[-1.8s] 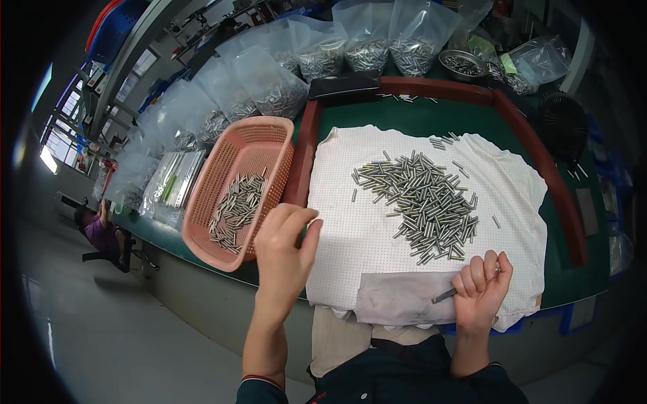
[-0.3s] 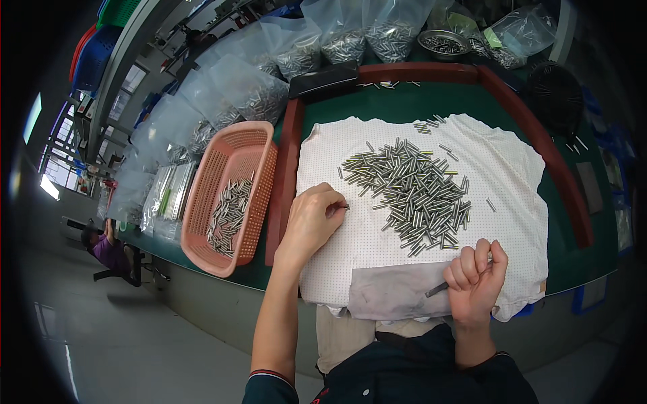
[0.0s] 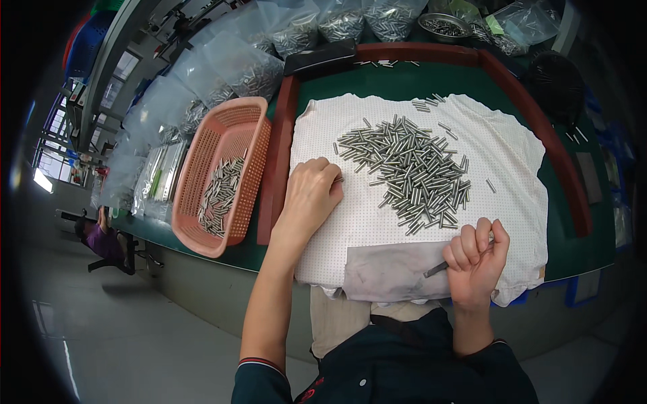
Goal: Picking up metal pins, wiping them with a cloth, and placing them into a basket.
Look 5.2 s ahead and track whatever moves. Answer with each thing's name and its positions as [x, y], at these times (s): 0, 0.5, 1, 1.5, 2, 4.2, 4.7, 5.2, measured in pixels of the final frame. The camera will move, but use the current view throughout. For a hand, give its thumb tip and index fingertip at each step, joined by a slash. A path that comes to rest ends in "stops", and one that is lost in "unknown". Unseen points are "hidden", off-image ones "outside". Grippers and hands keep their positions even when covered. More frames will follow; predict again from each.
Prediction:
dark metal deburring tool: hidden [400, 265] [385, 266] [382, 263] hidden [452, 266] stops
small metal pin: [341, 180] [372, 268] [367, 269] [370, 267] hidden hidden hidden hidden
left hand: [333, 185]/[333, 179] [361, 274]/[364, 266] [362, 273]/[363, 266] [363, 273]/[363, 266] [362, 276]/[364, 268] [343, 158]/[343, 153] [337, 181]/[337, 175] [343, 192]/[342, 185]

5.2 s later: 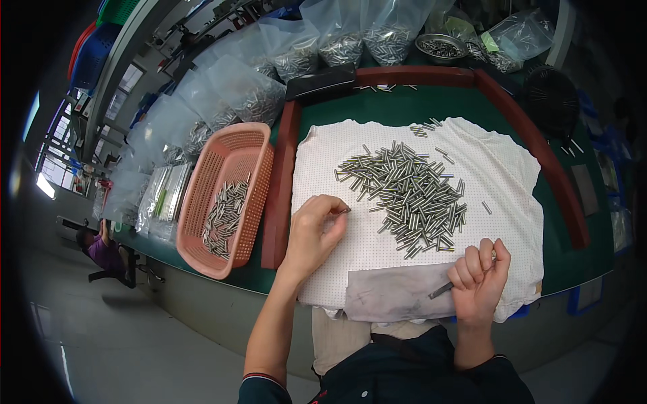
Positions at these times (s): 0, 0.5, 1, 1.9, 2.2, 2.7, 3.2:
small bunch of metal pins: [345, 210] [332, 226] [327, 222] hidden hidden hidden hidden
left hand: [339, 218]/[338, 212] [326, 230]/[333, 216] [317, 225]/[320, 221] [204, 233]/[196, 219] [331, 193]/[330, 187] [340, 198]/[339, 192] [341, 206]/[342, 200]

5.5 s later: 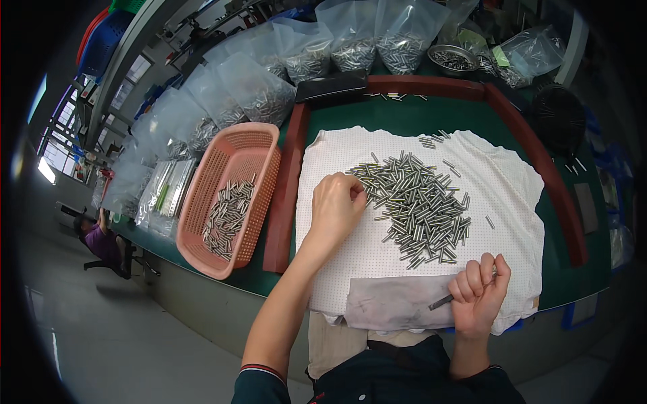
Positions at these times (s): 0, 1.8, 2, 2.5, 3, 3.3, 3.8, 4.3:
small bunch of metal pins: [357, 190] [341, 202] hidden hidden hidden hidden hidden hidden
left hand: [357, 195]/[355, 192] [338, 206]/[345, 200] [324, 215]/[333, 221] [200, 219]/[198, 217] [372, 207]/[375, 200] [370, 211]/[373, 205] [366, 211]/[367, 208] [363, 213]/[366, 207]

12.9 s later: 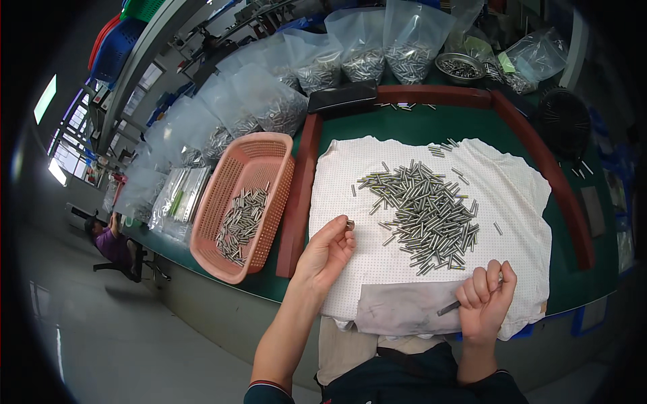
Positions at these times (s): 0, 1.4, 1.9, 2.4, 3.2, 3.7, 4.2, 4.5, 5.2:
dark metal deburring tool: hidden [454, 306] [455, 305] [455, 305] [419, 300] [400, 301] [397, 302] [391, 301] [400, 306]
small bunch of metal pins: hidden [386, 227] [380, 213] [382, 249] [385, 308] stops
left hand: [339, 221]/[342, 219] [377, 230]/[378, 225] [375, 221]/[375, 215] [383, 204]/[384, 200] [377, 317]/[380, 307] [376, 314]/[378, 306] stops

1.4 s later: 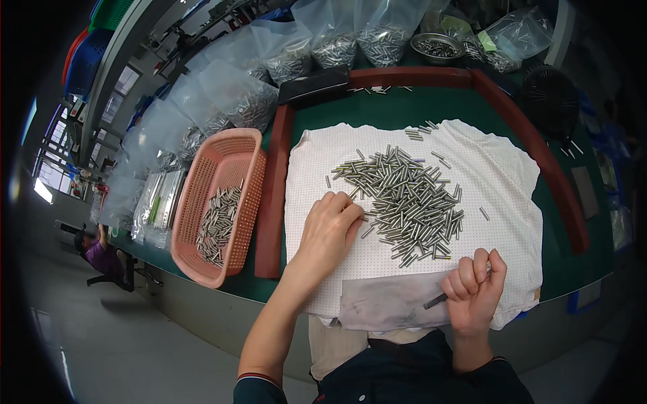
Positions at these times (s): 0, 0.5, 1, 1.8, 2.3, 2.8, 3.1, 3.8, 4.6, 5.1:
dark metal deburring tool: [442, 298] [442, 297] [442, 297] [402, 295] [382, 298] [378, 299] [371, 298] [383, 303] [367, 301] [412, 303]
small bunch of metal pins: [364, 218] [356, 204] [361, 242] [368, 303] stops
left hand: [355, 222]/[356, 216] [352, 212]/[352, 206] [360, 193]/[360, 189] [362, 312]/[363, 303] stops

